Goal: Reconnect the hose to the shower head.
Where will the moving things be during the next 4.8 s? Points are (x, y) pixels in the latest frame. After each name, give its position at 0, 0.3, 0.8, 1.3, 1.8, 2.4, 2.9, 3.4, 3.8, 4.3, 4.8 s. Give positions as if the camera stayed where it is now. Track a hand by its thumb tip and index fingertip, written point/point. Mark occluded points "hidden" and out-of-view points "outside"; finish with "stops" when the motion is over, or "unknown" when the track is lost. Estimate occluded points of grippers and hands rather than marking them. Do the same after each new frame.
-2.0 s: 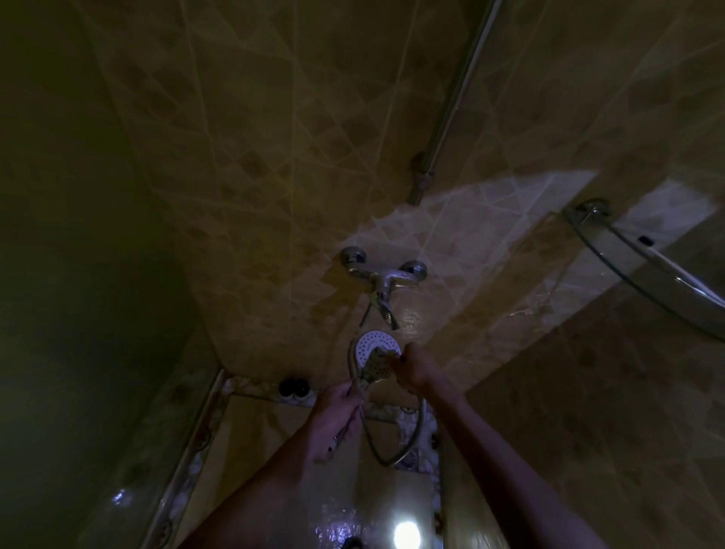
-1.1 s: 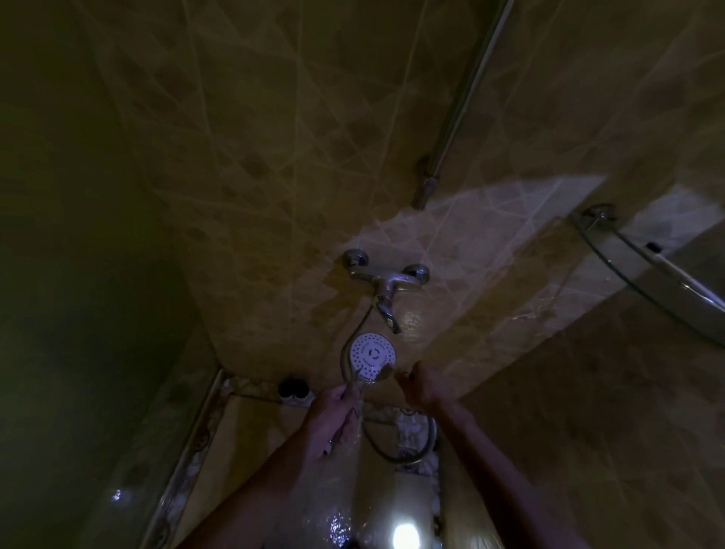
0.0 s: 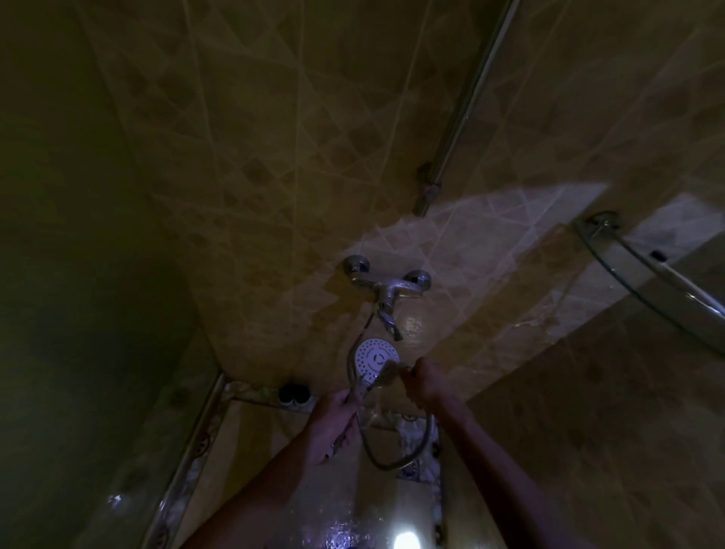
chrome handheld shower head: (369, 377) (371, 377) (369, 375) (364, 376) (365, 381) (346, 375) (316, 361) (317, 356) (320, 355) (337, 354) (366, 336)
metal shower hose: (381, 466) (386, 464) (388, 457) (385, 459) (381, 468) (379, 460) (378, 422) (386, 410) (388, 415) (391, 429) (404, 484)
left hand: (364, 392)/(367, 409) (364, 390)/(366, 409) (363, 388)/(363, 408) (357, 393)/(360, 406) (362, 389)/(362, 410) (339, 393)/(341, 405) (307, 381)/(306, 385) (312, 369)/(315, 381) (317, 365)/(320, 376) (332, 373)/(334, 379) (356, 363)/(359, 393)
right hand: (402, 369)/(409, 381) (388, 382)/(392, 400) (394, 383)/(406, 398) (398, 383)/(409, 401) (406, 377)/(414, 391) (394, 363)/(404, 384) (382, 344)/(390, 356) (387, 335)/(395, 341) (391, 333)/(394, 345) (399, 351)/(409, 371) (423, 378)/(425, 399)

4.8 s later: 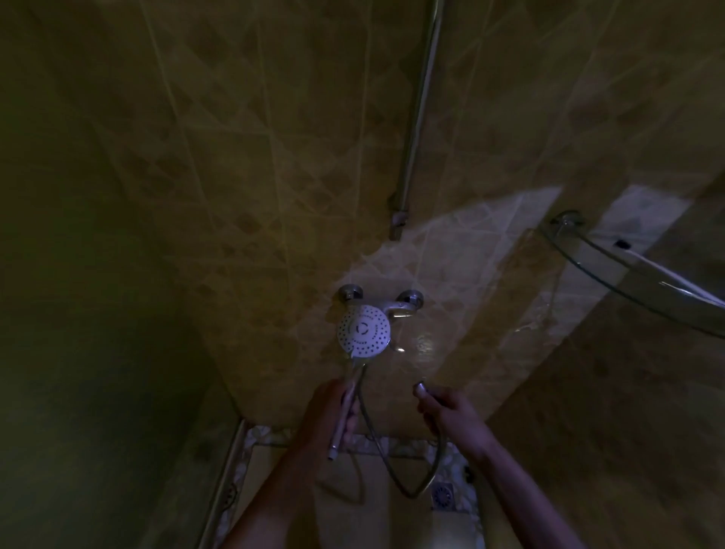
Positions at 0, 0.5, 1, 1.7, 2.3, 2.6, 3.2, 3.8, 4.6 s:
chrome handheld shower head: (358, 357) (388, 293) (387, 282) (389, 283) (387, 287) (398, 287) (394, 286) (396, 283) (403, 288)
metal shower hose: (410, 496) (406, 503) (408, 505) (398, 517) (408, 509) (408, 514) (404, 516) (409, 509) (397, 518)
left hand: (352, 383)/(357, 411) (390, 332)/(392, 316) (401, 316)/(396, 291) (403, 319)/(405, 303) (417, 328)/(416, 309) (416, 329)/(420, 314) (418, 333)/(418, 313) (429, 339)/(417, 312) (420, 338)/(424, 325)
right hand: (417, 390)/(421, 410) (415, 401)/(415, 418) (408, 394)/(402, 407) (411, 392)/(404, 405) (416, 393)/(407, 409) (425, 392)/(414, 409) (414, 393)/(405, 408) stops

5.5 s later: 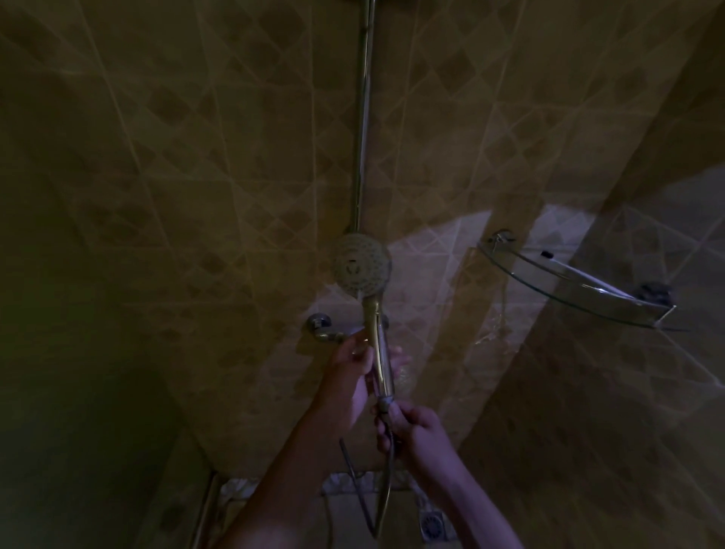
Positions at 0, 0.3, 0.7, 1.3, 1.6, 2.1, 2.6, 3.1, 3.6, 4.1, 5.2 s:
chrome handheld shower head: (370, 303) (351, 311) (365, 310) (371, 313) (369, 305) (363, 314) (376, 310) (370, 310) (371, 316) stops
left hand: (378, 348)/(383, 334) (383, 350)/(382, 339) (368, 358)/(374, 344) (386, 364)/(386, 351) (373, 347)/(385, 336) (376, 361)/(380, 347) (395, 353)/(391, 344) (372, 340)/(390, 335) (380, 357)/(386, 351) (400, 370)/(377, 347) (380, 353)/(387, 353)
right hand: (385, 405)/(376, 425) (383, 408)/(375, 424) (376, 409)/(370, 430) (375, 408)/(368, 431) (380, 405)/(371, 422) (384, 409)/(374, 425) (382, 409)/(375, 430) (385, 409)/(378, 430) (388, 412)/(374, 429) (384, 410)/(372, 435) (377, 421)/(371, 433)

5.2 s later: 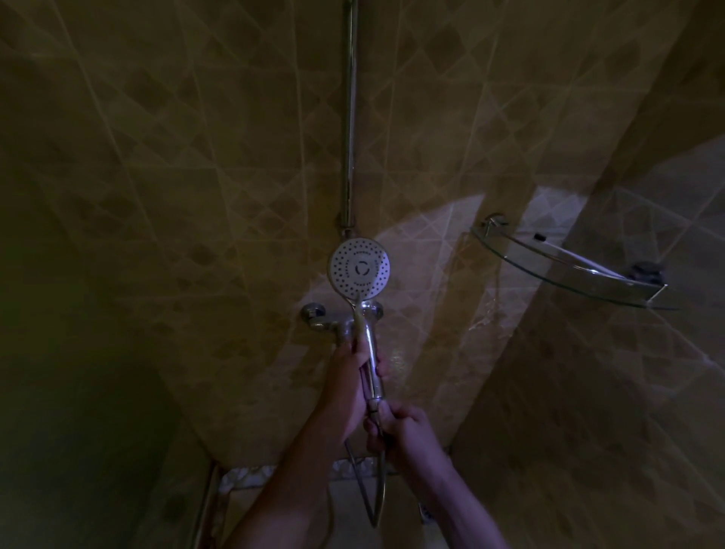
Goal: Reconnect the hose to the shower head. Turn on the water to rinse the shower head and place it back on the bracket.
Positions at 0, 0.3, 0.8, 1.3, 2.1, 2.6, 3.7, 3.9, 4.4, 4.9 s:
chrome handheld shower head: (361, 306) (352, 306) (345, 317) (360, 309) (393, 280) (423, 202) (442, 269) (465, 290) (503, 345) (496, 380)
metal shower hose: (375, 523) (365, 530) (382, 516) (353, 538) (412, 433) (409, 345) (412, 402) (415, 414) (458, 458) (447, 477)
left hand: (374, 340)/(381, 339) (363, 336)/(378, 336) (359, 343)/(368, 351) (379, 340)/(381, 346) (358, 292)/(370, 294) (273, 100)/(266, 75) (335, 353)/(337, 349) (346, 342)/(348, 352) (347, 337)/(365, 350) (346, 333)/(357, 350)
right hand: (373, 407)/(366, 419) (374, 404)/(364, 418) (369, 417)/(362, 429) (374, 406)/(360, 417) (397, 341)/(393, 350) (412, 264)/(404, 271) (436, 314)/(419, 321) (447, 330)/(435, 336) (471, 365)/(470, 373) (496, 384)/(479, 401)

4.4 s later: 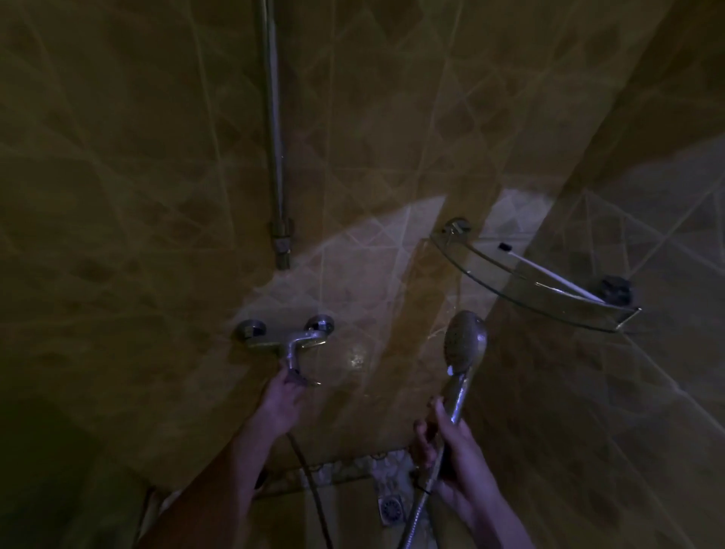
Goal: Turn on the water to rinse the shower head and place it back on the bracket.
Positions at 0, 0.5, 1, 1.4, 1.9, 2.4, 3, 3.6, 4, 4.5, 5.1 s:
chrome handheld shower head: (464, 379) (457, 418) (458, 440) (451, 432) (447, 427) (446, 426) (446, 427) (436, 410) stops
metal shower hose: (412, 526) (400, 546) outside outside outside outside outside outside outside outside outside
left hand: (288, 361)/(310, 376) (287, 358)/(302, 373) (286, 356)/(299, 372) (284, 356)/(295, 375) (286, 352)/(300, 370) (284, 355)/(301, 381) (285, 355)/(293, 371) stops
right hand: (429, 406)/(428, 413) (457, 425)/(437, 442) (453, 452)/(438, 470) (444, 444)/(429, 456) (443, 440)/(428, 444) (443, 435)/(428, 437) (442, 434)/(429, 443) (432, 421)/(416, 429) (426, 423)/(411, 436) stops

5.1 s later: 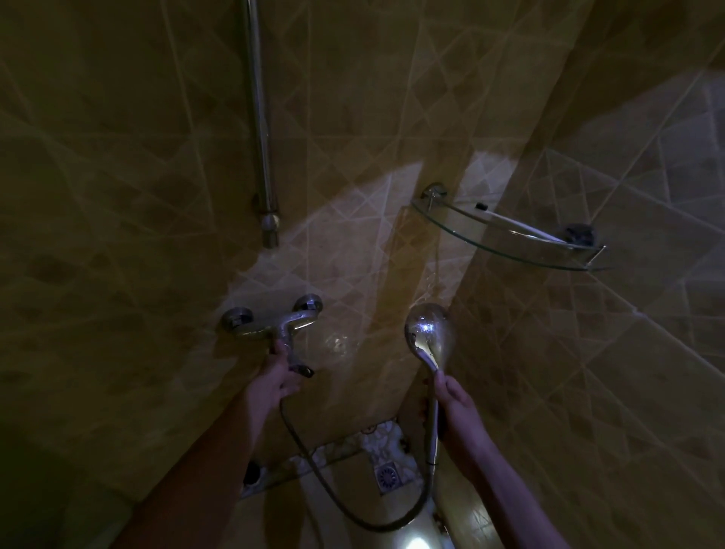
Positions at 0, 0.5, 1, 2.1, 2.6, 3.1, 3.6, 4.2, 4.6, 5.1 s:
chrome handheld shower head: (435, 363) (433, 366) (425, 363) (422, 370) (436, 369) (440, 360) (453, 357) (456, 351) (434, 299) (424, 110)
metal shower hose: (372, 526) (376, 520) (373, 516) (366, 518) (366, 520) (370, 508) (377, 523) (362, 546) outside (406, 329)
left hand: (280, 340)/(288, 352) (279, 339)/(287, 351) (280, 340)/(287, 352) (280, 341)/(289, 351) (279, 341)/(286, 351) (279, 340)/(293, 351) (296, 354)/(302, 358) (278, 365)/(285, 379) (226, 372)/(232, 374) (67, 37)/outside
right hand: (433, 373)/(421, 390) (431, 376)/(419, 391) (426, 372)/(414, 387) (421, 378)/(408, 392) (434, 376)/(421, 391) (438, 370)/(423, 382) (453, 363)/(437, 376) (451, 359)/(432, 373) (419, 317)/(418, 316) (416, 136)/(407, 136)

